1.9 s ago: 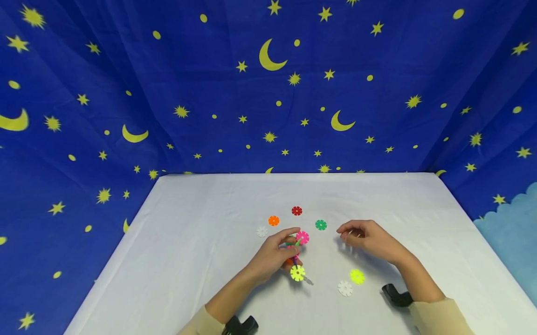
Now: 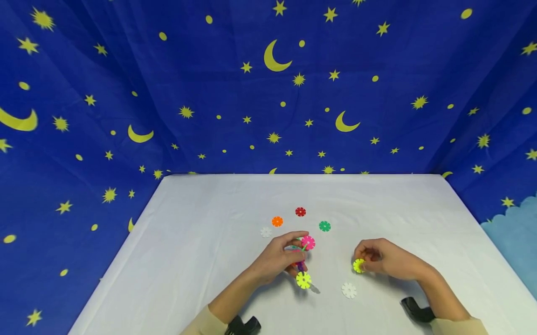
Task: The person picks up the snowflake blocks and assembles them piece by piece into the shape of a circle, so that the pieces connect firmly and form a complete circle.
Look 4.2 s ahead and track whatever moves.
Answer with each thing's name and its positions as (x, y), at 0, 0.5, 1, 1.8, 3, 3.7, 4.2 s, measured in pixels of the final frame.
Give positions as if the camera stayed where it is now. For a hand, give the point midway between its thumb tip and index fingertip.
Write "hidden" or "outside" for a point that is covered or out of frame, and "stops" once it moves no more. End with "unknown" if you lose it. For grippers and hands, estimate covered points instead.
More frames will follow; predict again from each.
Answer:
yellow snowflake block: (358, 266) (349, 247) (339, 242) (326, 244) (320, 247) (316, 242) (314, 242)
right hand: (356, 265) (348, 247) (337, 242) (325, 243) (318, 248) (327, 243) (338, 257)

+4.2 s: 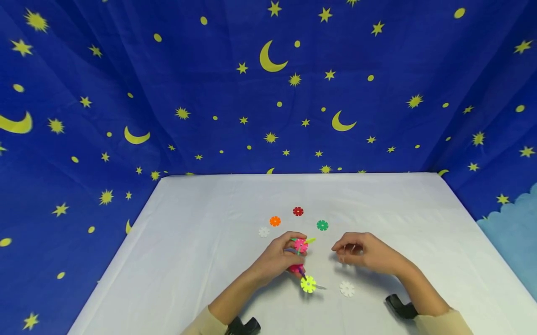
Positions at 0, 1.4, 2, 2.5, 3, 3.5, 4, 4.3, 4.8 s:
white snowflake block: (347, 289) (343, 278) (335, 246) (329, 239) (323, 240) (325, 241) (323, 243) stops
right hand: (335, 256) (340, 274) (334, 243) (327, 234) (323, 236) (324, 236) (322, 240) (321, 242) (320, 244)

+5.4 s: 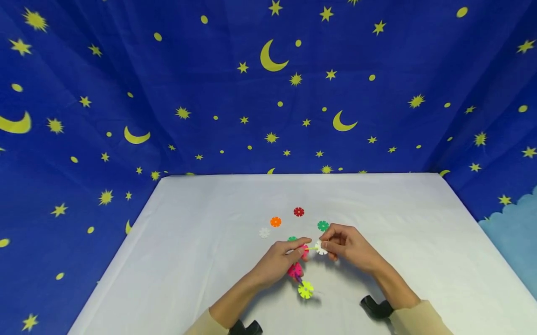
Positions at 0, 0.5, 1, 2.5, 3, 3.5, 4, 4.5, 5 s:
white snowflake block: (321, 248) (321, 247) (319, 248) (303, 239) (302, 237) stops
green snowflake block: (323, 226) (323, 226) (323, 226) (323, 226) (323, 226) (323, 225) (324, 226) (317, 230) (312, 236)
left hand: (306, 245) (307, 246) (306, 252) (300, 236) stops
right hand: (321, 246) (321, 245) (318, 246) (314, 229) (320, 220) (322, 222) (323, 225) (316, 232) (311, 239)

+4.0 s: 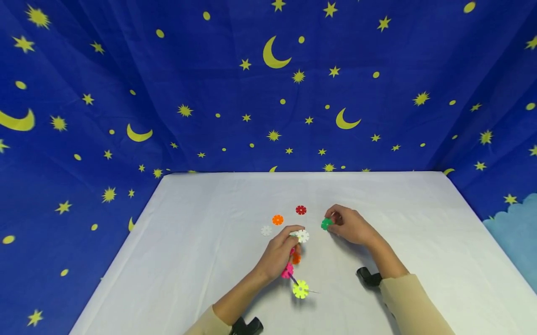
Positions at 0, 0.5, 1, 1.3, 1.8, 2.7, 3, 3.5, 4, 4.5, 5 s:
white snowflake block: (302, 236) (302, 237) (301, 235) (301, 236) (301, 237) (294, 234) (290, 231) (288, 231) (288, 231) (286, 232) (281, 228)
green snowflake block: (326, 224) (320, 228) (314, 234) (313, 235) (311, 236) (302, 233) (301, 230) (298, 229) stops
orange snowflake block: (296, 258) (296, 258) (296, 258) (296, 258) (296, 258) (296, 258) (296, 258) (296, 258) (297, 260) (300, 258) (309, 235)
left hand: (299, 233) (299, 233) (299, 233) (299, 233) (299, 233) (294, 232) (291, 228) stops
right hand: (326, 224) (319, 230) (313, 238) (312, 239) (311, 240) (303, 236) (301, 234) (296, 250) (296, 261) (298, 255) (307, 232)

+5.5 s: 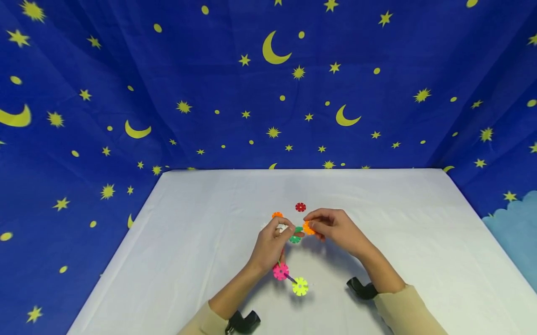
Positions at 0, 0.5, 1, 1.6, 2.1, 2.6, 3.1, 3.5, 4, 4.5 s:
white snowflake block: (281, 228) (283, 230) (283, 232) (269, 225) hidden hidden hidden hidden hidden hidden
orange snowflake block: (309, 228) (307, 229) (304, 231) (289, 219) (286, 218) (287, 220) (288, 221) (286, 220) (287, 222) (287, 225)
green snowflake block: (294, 239) (294, 239) (294, 239) (294, 239) (294, 239) (295, 237) (297, 237) (297, 228) stops
left hand: (292, 228) (292, 229) (292, 230) (278, 221) (280, 215) (282, 217) stops
right hand: (305, 224) (303, 226) (300, 228) (302, 222) (295, 231) (293, 238) (297, 237) (296, 229) stops

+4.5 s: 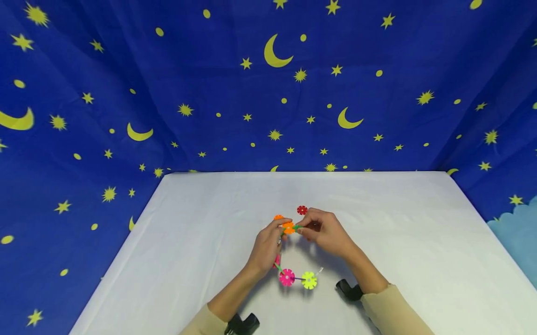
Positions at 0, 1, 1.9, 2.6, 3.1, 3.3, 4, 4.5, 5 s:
multicolored chain of snowflake blocks: (281, 271) (268, 264) (255, 259) (252, 261) (253, 261) (253, 261) (255, 262) stops
orange snowflake block: (289, 228) (277, 225) (263, 217) (263, 221) (264, 220) (264, 221) (260, 218) stops
green snowflake block: (298, 228) (286, 224) (272, 215) (272, 219) stops
white snowflake block: hidden hidden hidden hidden (267, 229) (269, 229) (282, 220) stops
left hand: (285, 223) (274, 219) (262, 214) (262, 217) (262, 217) (262, 218) (266, 216) stops
right hand: (297, 231) (289, 226) (272, 229) (268, 233) (267, 229) (269, 227) (282, 218) stops

